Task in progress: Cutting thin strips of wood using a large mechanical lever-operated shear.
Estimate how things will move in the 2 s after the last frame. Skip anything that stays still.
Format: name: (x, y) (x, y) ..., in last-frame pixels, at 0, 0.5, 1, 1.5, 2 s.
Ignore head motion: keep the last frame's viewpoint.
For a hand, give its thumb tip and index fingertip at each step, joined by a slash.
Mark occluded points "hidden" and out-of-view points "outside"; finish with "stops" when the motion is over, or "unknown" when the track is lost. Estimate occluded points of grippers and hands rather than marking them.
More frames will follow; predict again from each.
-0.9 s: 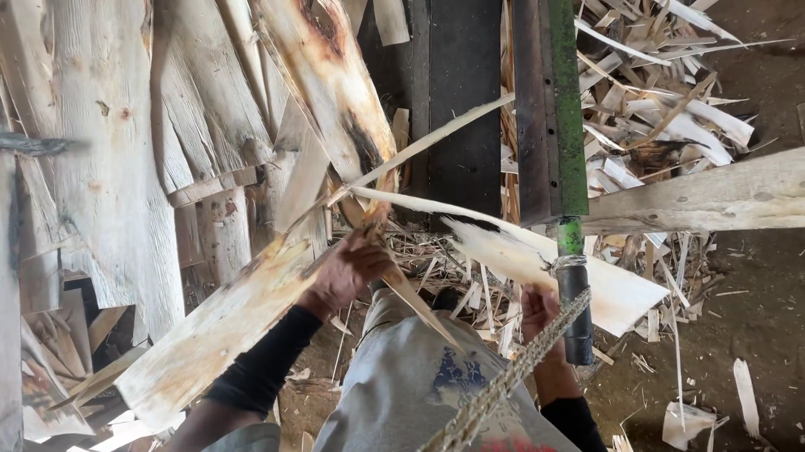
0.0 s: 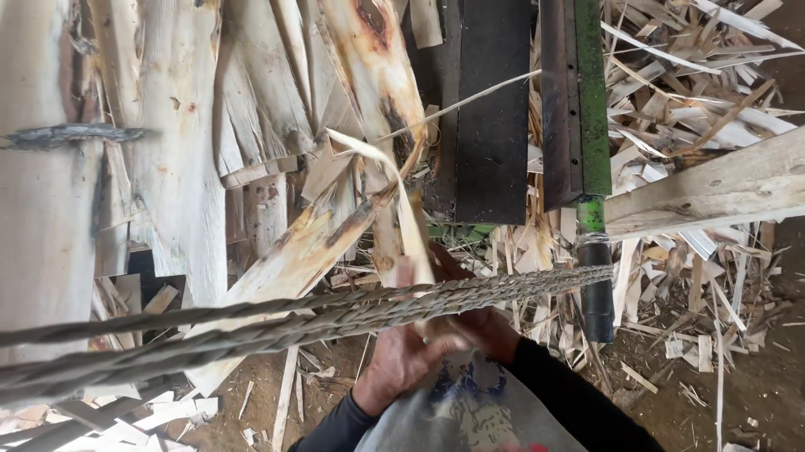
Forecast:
pale wood veneer piece with a jagged end: (413, 245) (374, 222) (460, 163) (473, 157) (461, 146)
green shear lever with blade and black handle: (585, 138) (585, 138) (580, 127) (608, 118) (566, 144)
left hand: (457, 342)/(407, 266) (292, 274)/(305, 263) (398, 166)/(405, 166) (415, 160)/(420, 161) (413, 154)/(413, 154)
right hand: (429, 320)/(424, 301) (440, 283)/(433, 265) (580, 316)/(584, 264) (607, 304)/(625, 273) (557, 302)/(572, 283)

